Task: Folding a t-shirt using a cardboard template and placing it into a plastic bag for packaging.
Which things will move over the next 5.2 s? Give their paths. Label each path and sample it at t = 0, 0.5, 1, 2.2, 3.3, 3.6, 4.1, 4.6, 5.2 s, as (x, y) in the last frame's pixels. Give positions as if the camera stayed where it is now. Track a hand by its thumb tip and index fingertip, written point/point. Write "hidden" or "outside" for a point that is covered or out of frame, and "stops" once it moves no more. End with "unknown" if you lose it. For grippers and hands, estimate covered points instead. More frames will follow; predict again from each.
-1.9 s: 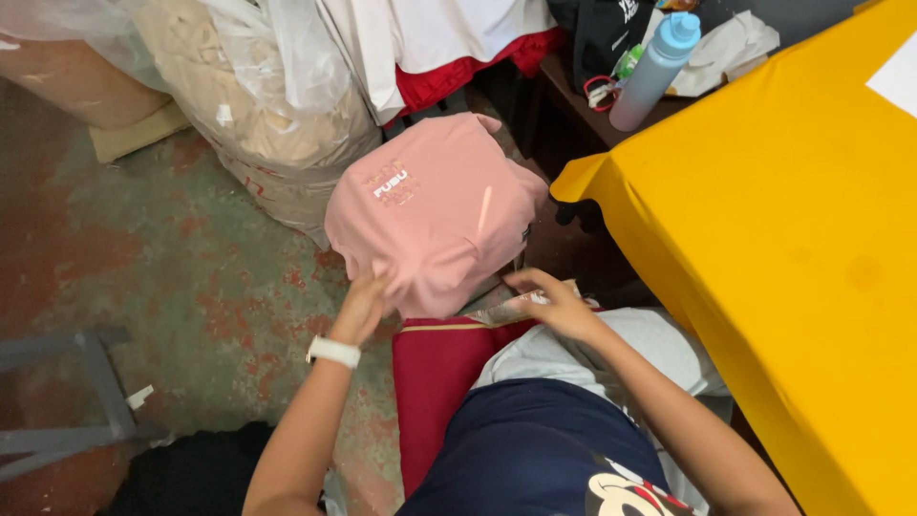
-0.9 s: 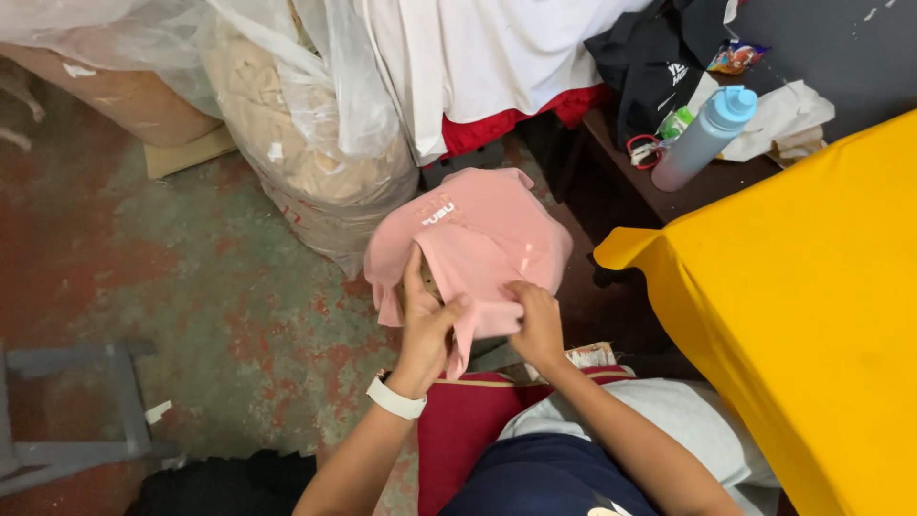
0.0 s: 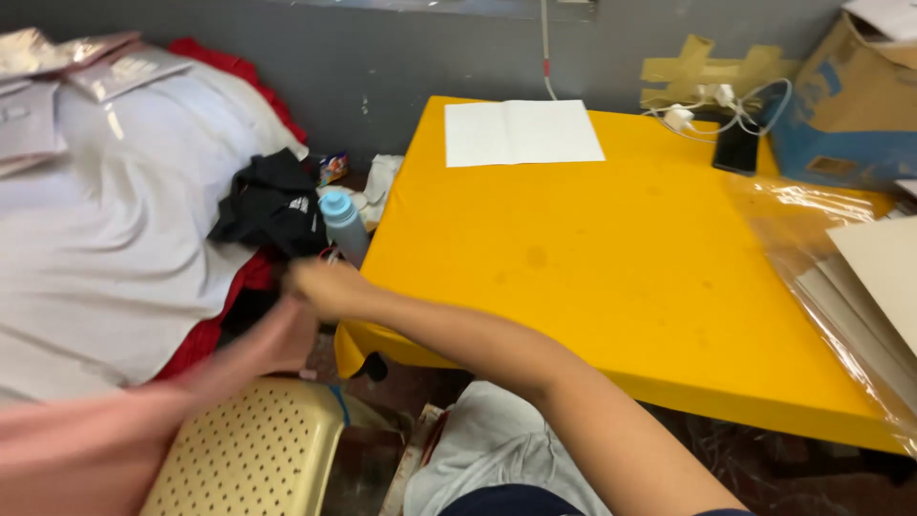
pink t-shirt: (122, 437) (222, 294) (429, 168) (599, 270) (622, 266) (622, 251) (609, 240) (604, 241) (582, 225)
right hand: (303, 298)/(294, 295) (346, 320)/(339, 317) (619, 237)/(612, 221) (830, 422)/(853, 408) (542, 296)/(519, 290) (440, 266)/(430, 261) (435, 244)/(439, 245) (435, 263)/(435, 259) (438, 253)/(443, 254)

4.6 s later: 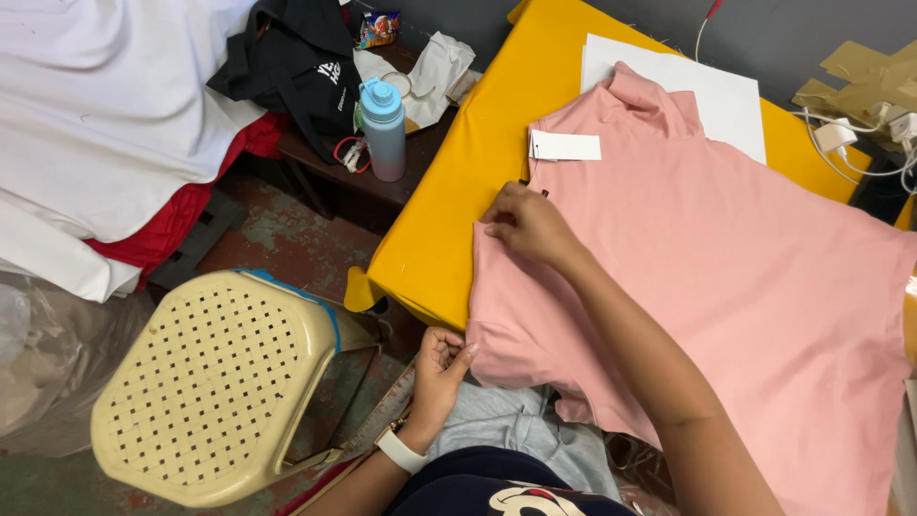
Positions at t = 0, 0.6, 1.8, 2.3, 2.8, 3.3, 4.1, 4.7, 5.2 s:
pink t-shirt: (702, 280) (686, 255) (691, 250) (703, 270) (699, 249) (692, 233) (678, 257) (695, 283) (695, 283)
red-handled scissors: (352, 152) (355, 144) (348, 189) (442, 220) (318, 174) (361, 121) stops
left hand: (473, 347)/(460, 344) (350, 156)/(346, 153) (337, 206)/(341, 180) (425, 234)/(433, 214) (322, 179)/(308, 179) (323, 67)/(325, 61) (485, 348)/(463, 339) (524, 330)/(517, 279) (500, 305)/(485, 253)
right hand: (486, 224)/(487, 219) (493, 213)/(498, 215) (501, 212)/(502, 214) (497, 209)/(504, 213) (513, 197)/(510, 214) (501, 202)/(494, 208) (490, 245)/(479, 245) (626, 282)/(625, 254) (761, 426)/(769, 387)

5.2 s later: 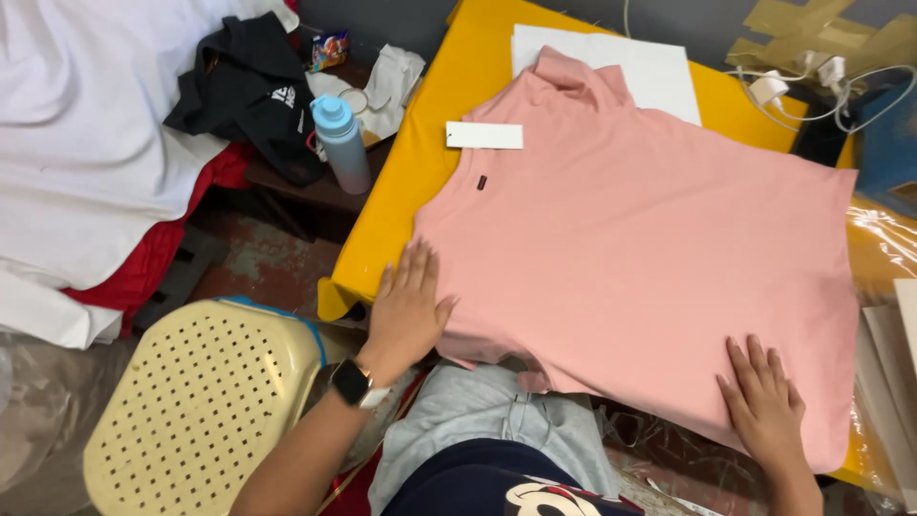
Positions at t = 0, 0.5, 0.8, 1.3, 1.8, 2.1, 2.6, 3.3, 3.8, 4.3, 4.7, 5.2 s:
pink t-shirt: (638, 251) (638, 251) (614, 224) (606, 220) (597, 215) (597, 224) (607, 217) (636, 249) (636, 249) (640, 277) (651, 285) (642, 289)
left hand: (456, 296)/(435, 248) (489, 138)/(503, 123) (376, 100)/(340, 62) (489, 126)/(489, 102) (471, 103)/(465, 93) (472, 100)/(464, 92) (477, 102)/(464, 95) (464, 135)/(469, 109) (411, 286)/(406, 261) (410, 377)/(393, 358) (449, 327)/(436, 279) (469, 133)/(464, 119)
right hand: (724, 378)/(729, 340) (593, 201)/(583, 186) (626, 65)/(624, 48) (570, 68)/(554, 38) (551, 41)/(554, 26) (586, 45)/(592, 33) (508, 106)/(502, 80) (576, 197)/(570, 157) (853, 484)/(870, 481) (826, 494)/(840, 499) (766, 403)/(787, 368) (657, 270)/(670, 247)

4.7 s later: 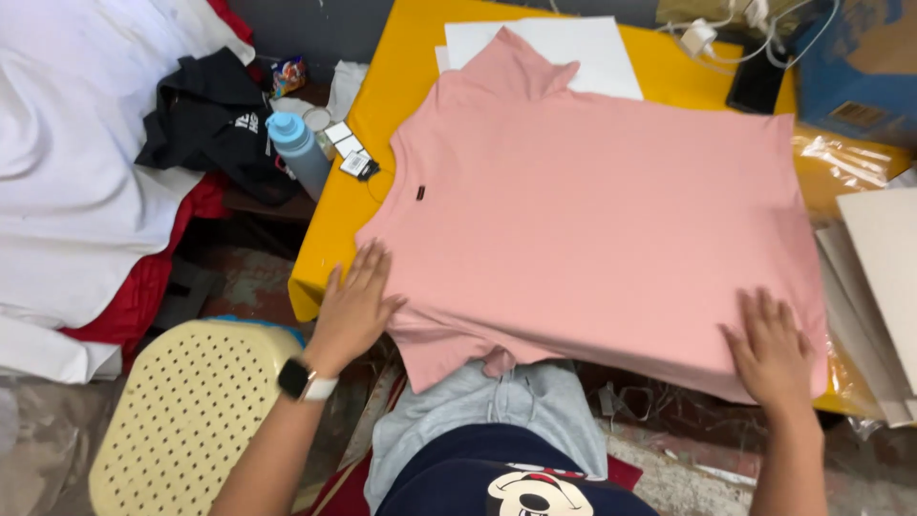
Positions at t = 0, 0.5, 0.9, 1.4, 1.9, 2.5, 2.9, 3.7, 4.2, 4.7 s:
pink t-shirt: (595, 229) (594, 239) (566, 201) (586, 180) (586, 180) (586, 180) (586, 180) (573, 196) (572, 192) (564, 183)
cardboard template sheet: (885, 265) (885, 265) (885, 265) (885, 265) outside (567, 255) (470, 208) (473, 164) stops
left hand: (407, 298)/(391, 256) (412, 121)/(406, 110) (411, 111)/(403, 111) (449, 118)/(425, 98) (518, 186)/(527, 146) (485, 261)/(478, 227) (383, 234)/(379, 217) (413, 342)/(411, 305) (437, 364)/(440, 319) (445, 173)/(449, 192)
right hand: (729, 328)/(748, 292) (608, 220)/(619, 196) (479, 78)/(472, 67) (519, 67)/(519, 32) outside (585, 217)/(598, 193) (483, 168)/(496, 143) (442, 251)/(424, 214) (444, 253)/(421, 216) (475, 236)/(458, 202)

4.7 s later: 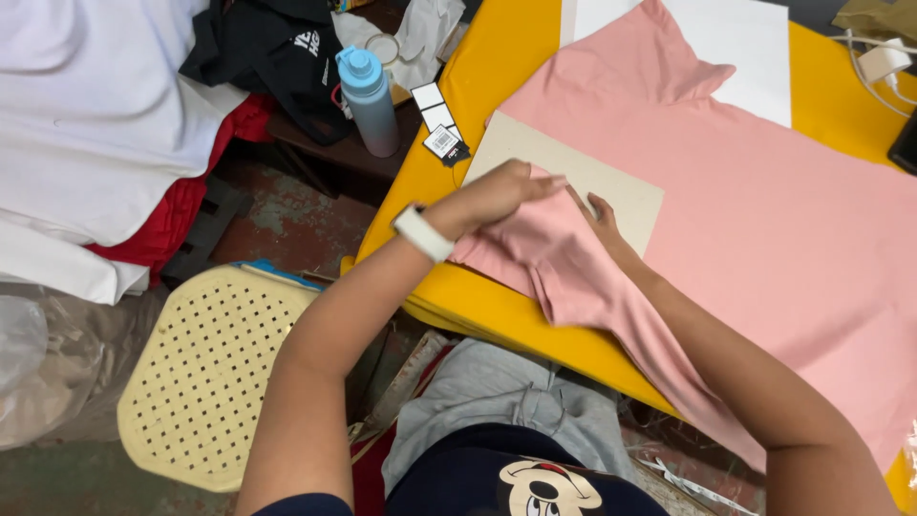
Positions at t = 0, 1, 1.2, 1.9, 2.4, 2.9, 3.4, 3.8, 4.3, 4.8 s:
pink t-shirt: (702, 244) (724, 252) (725, 247) (712, 219) (714, 212) (707, 214) (742, 232) (725, 235) (729, 242) (709, 232)
left hand: (557, 194)/(551, 211) (541, 170)/(527, 180) (537, 164)/(523, 174) (515, 164)/(507, 175) (535, 163)/(524, 175) (532, 162)/(523, 173) (532, 168)/(523, 174) (529, 172)/(521, 178) (475, 180)/(475, 141) (443, 241)/(413, 211)
right hand: (558, 256)/(547, 212) (693, 435)/(788, 439) (780, 475)/(798, 469) (901, 380)/(911, 368) outside outside (617, 285)/(612, 283) (555, 228)/(552, 225) (530, 246)/(501, 234) (531, 245)/(502, 236)

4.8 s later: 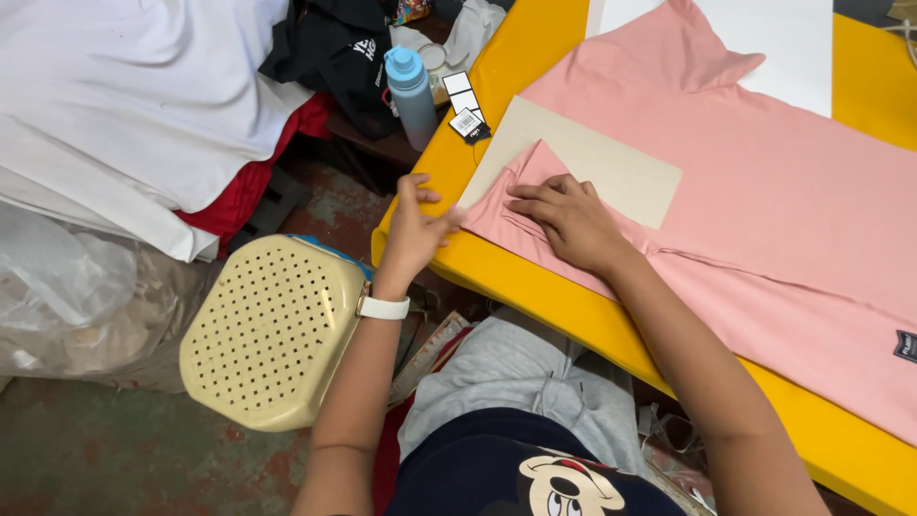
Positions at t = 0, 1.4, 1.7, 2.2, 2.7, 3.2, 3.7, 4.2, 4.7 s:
pink t-shirt: (709, 201) (716, 201) (701, 243) (719, 257) (697, 251) (680, 258) (671, 249) (705, 260) (686, 267)
left hand: (454, 207)/(430, 180) (551, 190)/(550, 144) (545, 184)/(549, 149) (533, 104)/(507, 88) (595, 186)/(576, 135) (589, 187)/(577, 133) (568, 178)/(571, 147) (559, 149)/(562, 154) (557, 173)/(541, 111)
right hand: (537, 216)/(511, 208) (634, 65)/(635, 62) (500, 270)/(517, 266) (487, 270)/(511, 262) (812, 196)/(792, 161) outside (891, 340)/(909, 311) (685, 199)/(678, 185) (660, 198)/(685, 150)

